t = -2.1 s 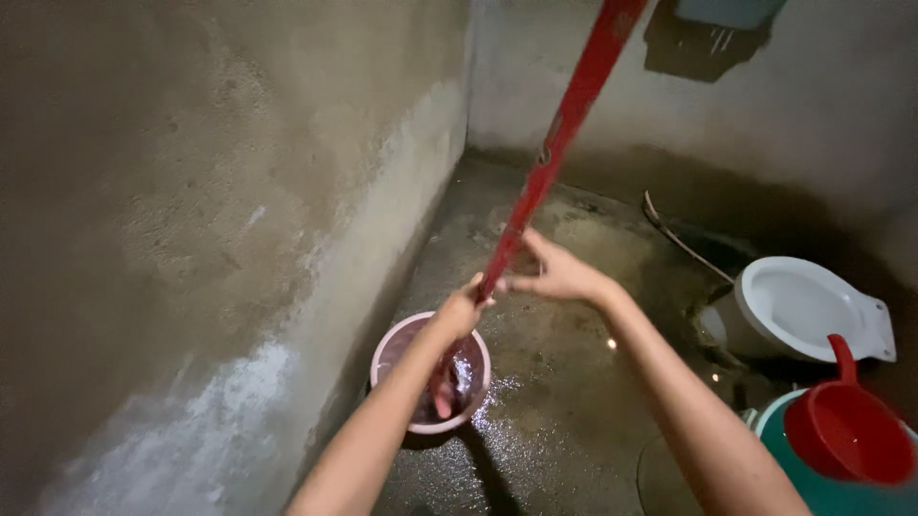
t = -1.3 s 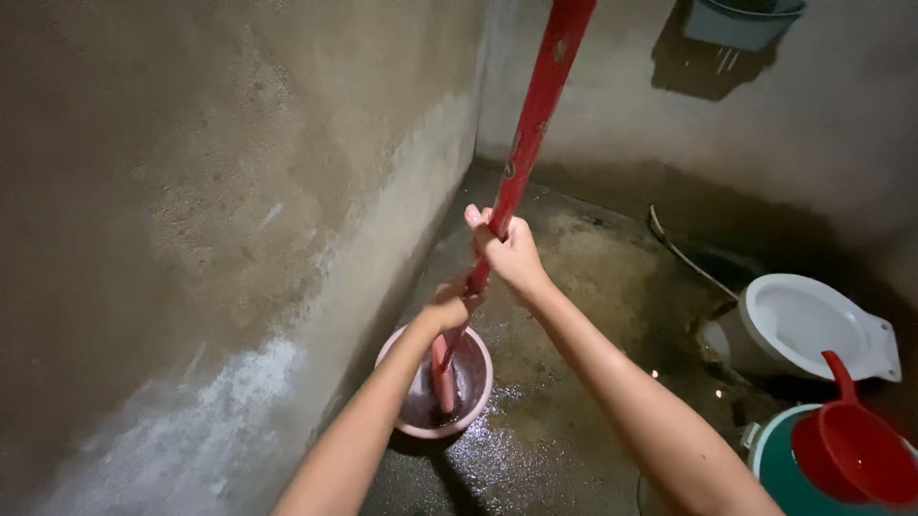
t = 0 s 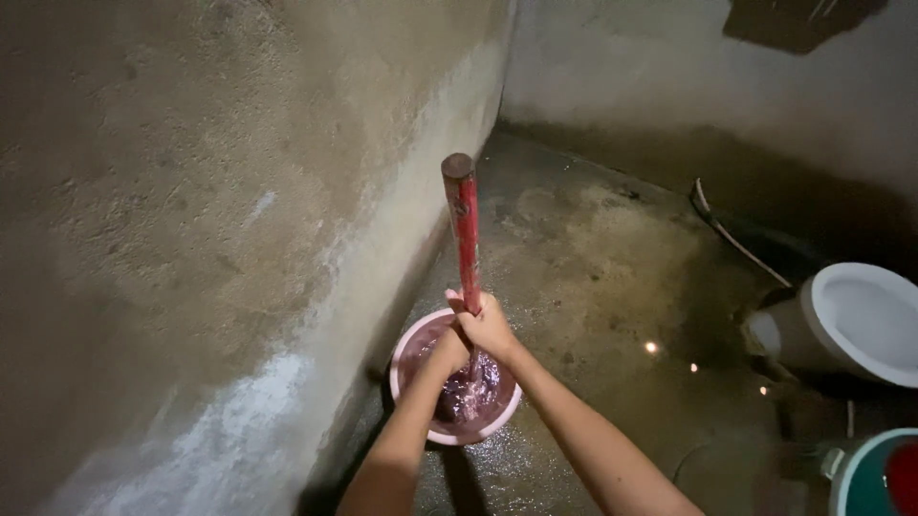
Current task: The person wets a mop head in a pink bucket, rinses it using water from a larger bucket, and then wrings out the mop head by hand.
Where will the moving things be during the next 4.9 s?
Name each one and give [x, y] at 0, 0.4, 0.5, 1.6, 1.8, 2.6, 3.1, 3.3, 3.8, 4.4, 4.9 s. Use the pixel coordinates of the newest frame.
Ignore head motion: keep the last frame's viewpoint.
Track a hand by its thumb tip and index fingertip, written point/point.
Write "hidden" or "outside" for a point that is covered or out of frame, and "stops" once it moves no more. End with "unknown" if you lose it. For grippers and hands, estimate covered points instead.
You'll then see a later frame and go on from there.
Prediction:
red-handled string mop: [470, 291] [490, 288] [504, 278] [535, 307] [511, 307] [485, 325] [533, 333] [576, 344] [575, 353] [498, 372] [557, 398]
left hand: [476, 326]/[482, 316] [490, 328]/[490, 313] [495, 325]/[491, 306] [517, 341]/[519, 330] [491, 340]/[492, 328] [459, 375]/[460, 361] [500, 360]/[499, 328] [526, 357]/[534, 322] [520, 367]/[542, 332] [475, 396]/[469, 359] [479, 406]/[482, 379]
right hand: [449, 298]/[462, 317] [463, 286]/[479, 315] [476, 276]/[486, 310] [533, 277]/[546, 303] [505, 276]/[515, 297] [461, 328]/[475, 355] [581, 269]/[586, 320] [692, 259]/[691, 333] [653, 281]/[655, 351] [505, 318]/[510, 355] [607, 327]/[597, 356]

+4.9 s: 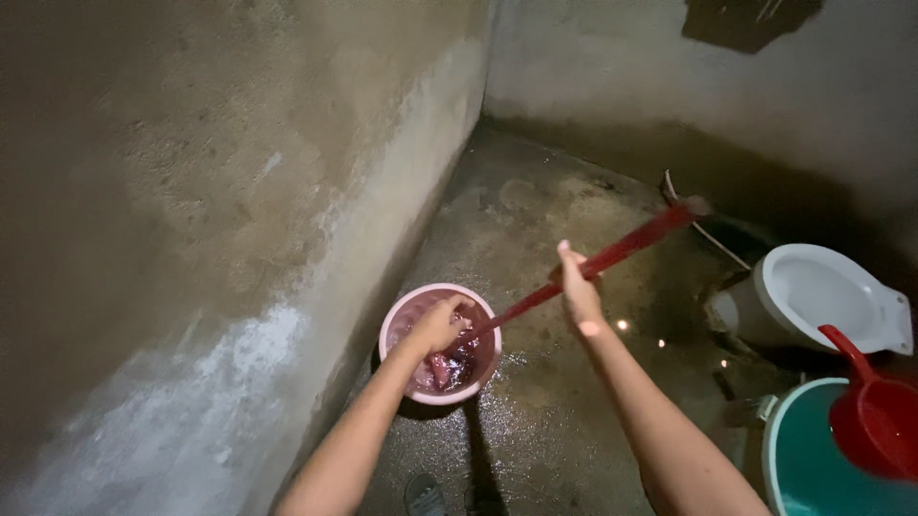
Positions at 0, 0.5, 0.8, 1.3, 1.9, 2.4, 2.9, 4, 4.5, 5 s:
red-handled string mop: [528, 304] [546, 285] [580, 280] [610, 285] [575, 316] [543, 318] [551, 310] [626, 336] [654, 359] [664, 368]
left hand: [467, 324]/[470, 304] [512, 342]/[506, 296] [547, 309]/[548, 275] [541, 310]/[552, 281] [489, 329]/[497, 309] [482, 335]/[485, 317] [465, 341]/[469, 325] [534, 357]/[529, 340] [544, 370]/[547, 343] [572, 385]/[576, 359]
right hand: [566, 244]/[559, 268] [682, 157]/[681, 210] [766, 131]/[754, 209] [867, 154]/[842, 245] [635, 249]/[627, 281] [580, 269]/[572, 295] [594, 242]/[593, 268] outside outside [890, 372]/outside

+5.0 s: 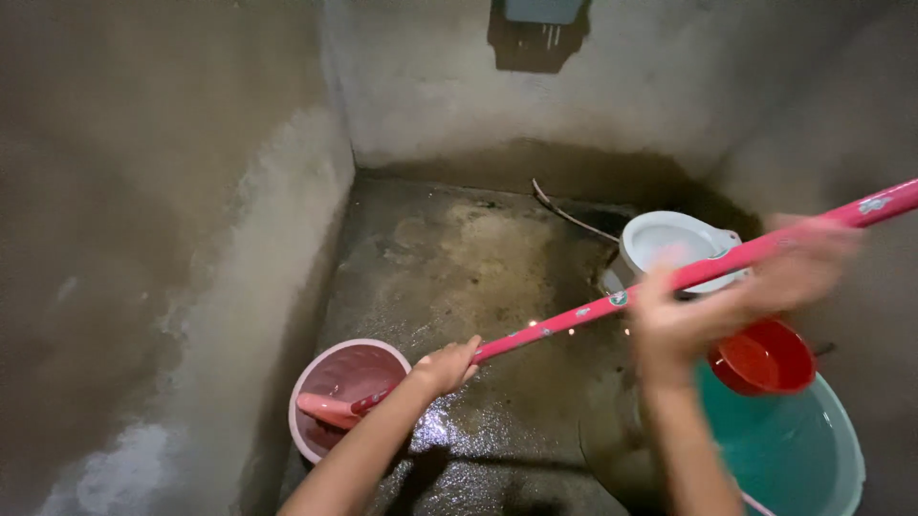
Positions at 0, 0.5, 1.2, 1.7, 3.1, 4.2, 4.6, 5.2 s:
red-handled string mop: [545, 328] [565, 355] [517, 364] [531, 365] [513, 340] [499, 361] [448, 353] [389, 338]
left hand: [474, 368]/[474, 345] [486, 379]/[483, 371] [450, 365]/[432, 330] [390, 347]/[392, 349] [373, 369]/[399, 357] [356, 351]/[359, 349] [354, 351]/[358, 346] [362, 341]/[367, 338]
right hand: [636, 268]/[680, 219] [489, 375]/[492, 357] [527, 376]/[542, 366] [561, 376]/[575, 367] [433, 341]/[441, 332] [454, 360]/[453, 354] [336, 298]/[356, 278] [314, 333]/[348, 323]

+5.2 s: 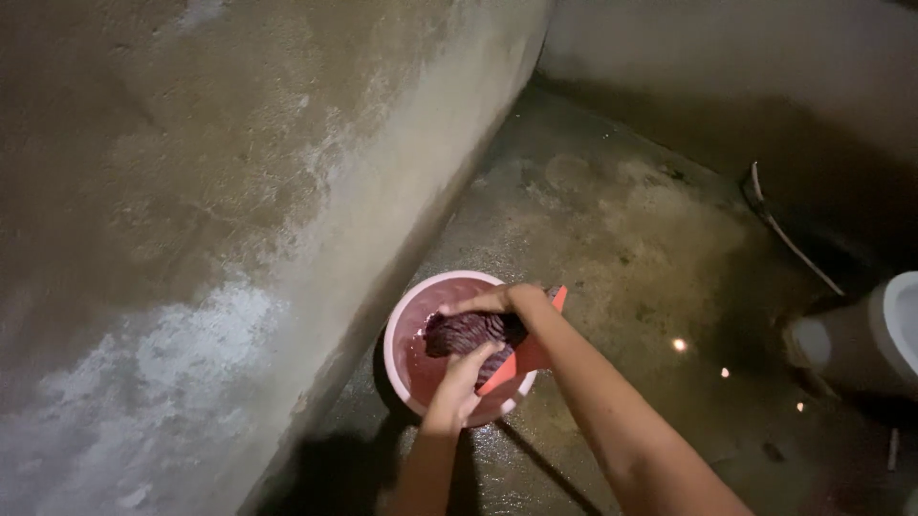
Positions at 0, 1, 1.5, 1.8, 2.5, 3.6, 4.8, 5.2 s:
red-handled string mop: [525, 355] [608, 398] [603, 398] [533, 350] [596, 384] [642, 417] [646, 448] [650, 446]
left hand: [494, 345]/[499, 343] [466, 279]/[488, 279] [480, 286]/[490, 283] [481, 274]/[490, 277] [470, 272]/[485, 271] [457, 254]/[482, 253] [483, 272]/[493, 272] [450, 256]/[487, 254]
right hand: [449, 318]/[476, 308] [496, 318]/[477, 284] [472, 342]/[501, 270] [475, 336]/[490, 269] [483, 328]/[475, 272] [505, 339]/[498, 263] [485, 319]/[504, 257] [500, 318]/[515, 252]

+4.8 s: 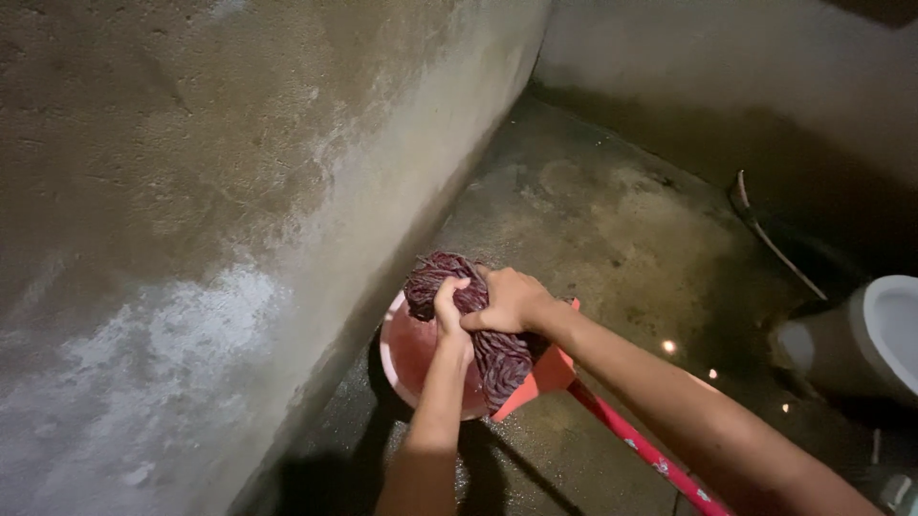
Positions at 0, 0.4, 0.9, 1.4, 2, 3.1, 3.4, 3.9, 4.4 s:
red-handled string mop: [631, 437] [635, 434] [630, 449] [546, 383] [586, 411] [595, 414] [564, 392] [599, 426] [605, 433]
left hand: [462, 280]/[472, 281] [430, 266]/[465, 263] [437, 271]/[434, 247] [443, 275]/[456, 276] [446, 285]/[459, 290] [486, 291]/[474, 275] [481, 283]/[472, 293] [473, 281]/[465, 288] [472, 284]/[461, 294]
right hand: [469, 325]/[482, 264] [484, 323]/[493, 259] [465, 323]/[496, 273] [452, 285]/[480, 264] [461, 288]/[487, 296] [475, 349]/[491, 296] [472, 352]/[490, 289] [469, 346]/[492, 317] [467, 346]/[488, 320]

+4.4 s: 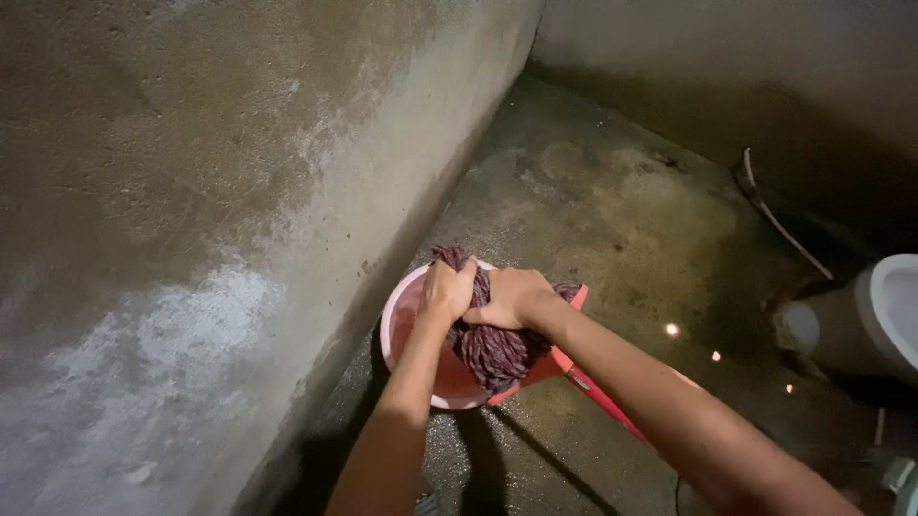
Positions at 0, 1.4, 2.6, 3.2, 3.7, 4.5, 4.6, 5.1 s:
red-handled string mop: [605, 404] [589, 390] [650, 420] [596, 340] [735, 380] [740, 341] [756, 348] [768, 360]
left hand: [473, 259]/[463, 269] [415, 307]/[409, 298] [439, 269]/[470, 266] [402, 259]/[434, 254] [413, 293]/[433, 302] [496, 410]/[495, 376] [489, 412]/[485, 386] [433, 464]/[427, 439]
right hand: [467, 320]/[489, 295] [469, 303]/[502, 277] [563, 312]/[599, 245] [578, 349]/[600, 363] [555, 333]/[578, 335] [508, 414]/[513, 380] [514, 427]/[515, 395] [629, 463]/[644, 414]

